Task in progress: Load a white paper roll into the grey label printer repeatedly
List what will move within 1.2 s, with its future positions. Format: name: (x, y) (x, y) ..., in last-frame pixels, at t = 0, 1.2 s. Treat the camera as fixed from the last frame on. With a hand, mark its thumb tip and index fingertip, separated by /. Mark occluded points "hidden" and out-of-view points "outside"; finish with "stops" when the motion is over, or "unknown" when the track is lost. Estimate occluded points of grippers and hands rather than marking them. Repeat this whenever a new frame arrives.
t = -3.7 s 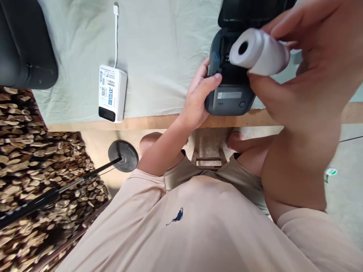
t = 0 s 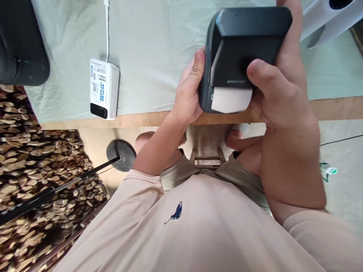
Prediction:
white paper roll: (231, 99) (243, 78)
left hand: (202, 54)/(233, 43) (217, 67)/(234, 48)
right hand: (253, 70)/outside (261, 69)/(250, 49)

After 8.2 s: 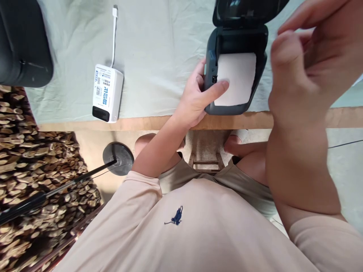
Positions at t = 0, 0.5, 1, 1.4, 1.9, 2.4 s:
white paper roll: (236, 77) (237, 80) (231, 99) (228, 104) (229, 99) (223, 99)
left hand: (228, 79)/(227, 61) (228, 85)/(232, 56) (221, 80)/(222, 58) (223, 72)/(227, 50) (201, 62)/(226, 46) (195, 61)/(217, 60)
right hand: (283, 44)/(273, 34) (268, 61)/(280, 8) (258, 70)/(273, 17) (249, 81)/(264, 26) (263, 61)/(261, 22) (244, 98)/(262, 15)

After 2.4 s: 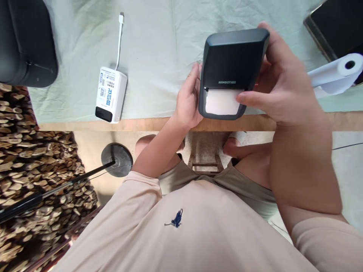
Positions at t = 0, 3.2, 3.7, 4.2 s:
white paper roll: (336, 74) (336, 68) (345, 40) (296, 30)
white paper roll: (223, 102) (275, 57) stops
left hand: (198, 66)/(218, 65) (216, 74)/(226, 52) (211, 75)/(219, 55) (213, 76)/(219, 52)
right hand: (242, 101)/(259, 28) (332, 78)/(358, 56) outside (299, 39)/outside

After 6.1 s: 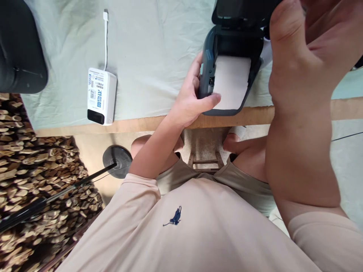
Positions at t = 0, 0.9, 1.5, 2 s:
white paper roll: (231, 79) (217, 105) (218, 105) (216, 98)
left hand: (220, 95)/(211, 49) (193, 58)/(201, 52) (212, 76)/(219, 58) (194, 67)/(207, 59)
right hand: outside (234, 91)/(244, 17) (233, 93)/(245, 28) (233, 91)/(238, 19)

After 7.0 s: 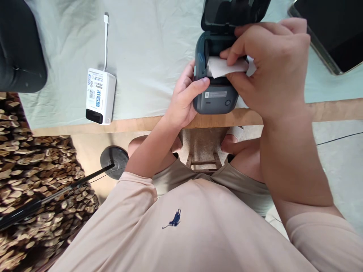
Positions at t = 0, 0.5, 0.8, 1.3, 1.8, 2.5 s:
grey label printer: (218, 70) (215, 68) (225, 72) (221, 63) (219, 71) (216, 67)
white paper roll: (227, 66) (212, 72) (223, 85) (219, 85) (214, 102) (212, 100)
left hand: (207, 77)/(211, 59) (208, 78)/(212, 64) (217, 93)/(216, 63) (214, 88)/(213, 61) (206, 80)/(211, 61) (186, 63)/(214, 58)
right hand: (237, 74)/(233, 62) (225, 92)/(222, 73) unknown

